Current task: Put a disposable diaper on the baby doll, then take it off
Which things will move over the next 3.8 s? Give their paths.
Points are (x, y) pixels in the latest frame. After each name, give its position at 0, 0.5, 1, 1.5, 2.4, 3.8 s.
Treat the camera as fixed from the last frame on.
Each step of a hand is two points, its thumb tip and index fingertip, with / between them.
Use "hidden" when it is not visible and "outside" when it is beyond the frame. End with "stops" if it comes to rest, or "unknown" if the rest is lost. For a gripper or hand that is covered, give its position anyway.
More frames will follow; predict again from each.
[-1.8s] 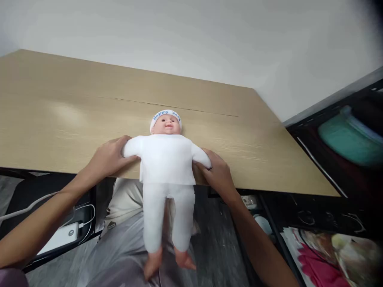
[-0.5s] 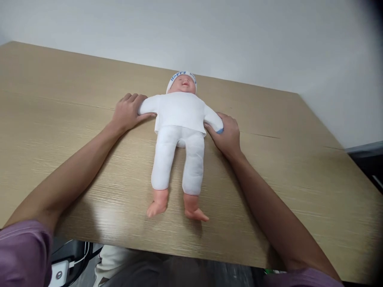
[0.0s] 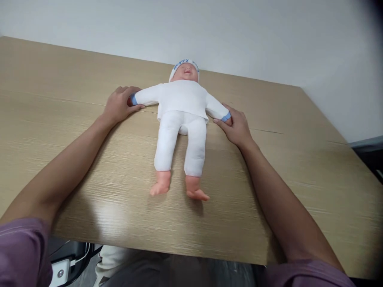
left hand: (147, 108)/(141, 93) (139, 111)/(136, 94) (132, 113)/(125, 95) outside outside outside/(177, 284)
right hand: (215, 120)/(220, 106) (219, 123)/(220, 109) (222, 136)/(230, 113) outside outside outside/(251, 257)

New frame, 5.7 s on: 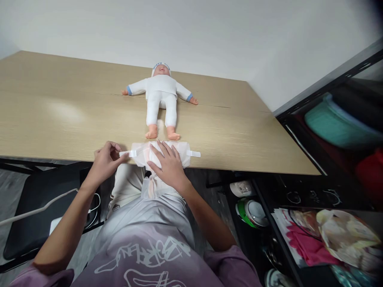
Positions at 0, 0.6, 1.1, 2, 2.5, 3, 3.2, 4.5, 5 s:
baby doll in white clothes: (162, 93) (162, 93) (161, 86) (171, 65) (158, 75) (158, 90) (157, 92) (156, 108) (156, 108)
white disposable diaper: (158, 166) (161, 164) (161, 161) (158, 132) (156, 116) (156, 116) (156, 116) (160, 96) (159, 100)
left hand: (127, 153)/(119, 152) (151, 129)/(174, 128) (177, 113)/(182, 109) (170, 66)/(175, 84) (170, 97)/(174, 87) (149, 119)/(151, 113) (139, 123)/(146, 121) (153, 81)/(151, 85) (154, 84)/(151, 93)

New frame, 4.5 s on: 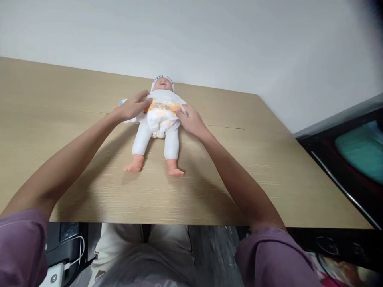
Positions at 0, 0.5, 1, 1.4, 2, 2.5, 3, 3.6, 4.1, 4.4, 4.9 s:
white disposable diaper: (162, 118) (160, 124) (159, 136) (159, 143) (160, 141) (158, 141) (158, 140) (152, 137) (151, 141) (154, 140) (155, 141)
left hand: (153, 101)/(150, 104) (154, 105)/(150, 113) (150, 108)/(144, 112) (185, 136)/(178, 130) (179, 140)/(178, 124) (176, 139)/(178, 122) (176, 138)/(182, 114) (129, 137)/(121, 136) (138, 126)/(132, 133) (149, 116)/(145, 122) (147, 119)/(141, 124)
right hand: (174, 109)/(174, 113) (172, 113)/(170, 114) (181, 124)/(183, 130) (184, 138)/(188, 139) (187, 135)/(196, 143) (169, 121)/(176, 129) (174, 143)/(168, 125) (156, 128)/(150, 123) (136, 134)/(136, 114) (144, 125)/(138, 110) (146, 121)/(142, 111)

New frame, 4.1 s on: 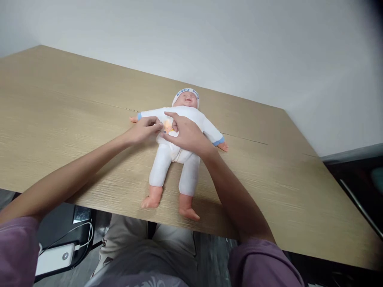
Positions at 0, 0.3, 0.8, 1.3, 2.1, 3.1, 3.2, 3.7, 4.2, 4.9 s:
white disposable diaper: (176, 143) (179, 143) (178, 144) (183, 139) (185, 143) (183, 142) (183, 142) (183, 143) stops
left hand: (164, 126)/(157, 133) (179, 118)/(172, 123) (174, 121)/(165, 124) (174, 162)/(172, 163) (177, 160)/(165, 160) (175, 159)/(160, 147) (175, 160)/(163, 145) (181, 158)/(174, 154) (180, 157)/(173, 150) (181, 153)/(178, 151)
right hand: (162, 134)/(163, 114) (171, 126)/(165, 111) (173, 123)/(169, 111) (181, 156)/(181, 159) (183, 166)/(182, 163) (188, 165)/(187, 159) (185, 167)/(184, 161) (180, 174)/(181, 163) (188, 162)/(195, 161) (185, 161)/(185, 164)

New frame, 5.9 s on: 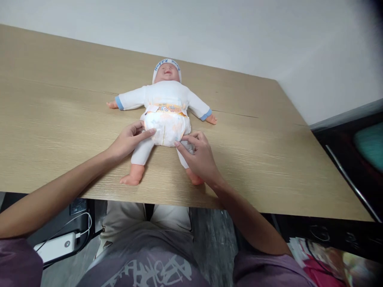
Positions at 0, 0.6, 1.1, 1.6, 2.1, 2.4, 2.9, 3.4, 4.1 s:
baby doll in white clothes: (166, 116) (166, 118) (167, 121) (176, 129) outside (158, 253) (157, 253) (162, 257) (156, 266)
white disposable diaper: (166, 125) (166, 125) (168, 130) (179, 134) outside (175, 258) (172, 257) (179, 261) (179, 276)
left hand: (159, 131)/(155, 131) (147, 110)/(141, 94) (141, 105)/(134, 96) (149, 108)/(135, 103) outside outside/(114, 260) outside/(95, 285) (175, 284)/(178, 263) outside/(178, 279)
right hand: (176, 143)/(177, 142) (188, 112)/(192, 97) (190, 110)/(193, 105) (191, 115)/(193, 111) (199, 254)/(185, 232) (172, 217)/(163, 201) (177, 244)/(177, 238) (187, 215)/(185, 214) (179, 256)/(167, 253)

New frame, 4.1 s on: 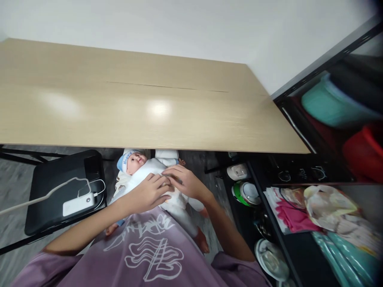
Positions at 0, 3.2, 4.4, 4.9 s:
baby doll in white clothes: (154, 183) (150, 198) stops
white disposable diaper: (172, 195) (169, 170) hidden hidden
left hand: (170, 197)/(170, 191) (175, 216)/(177, 199) stops
right hand: (170, 177)/(162, 176) (175, 159)/(180, 156) unknown

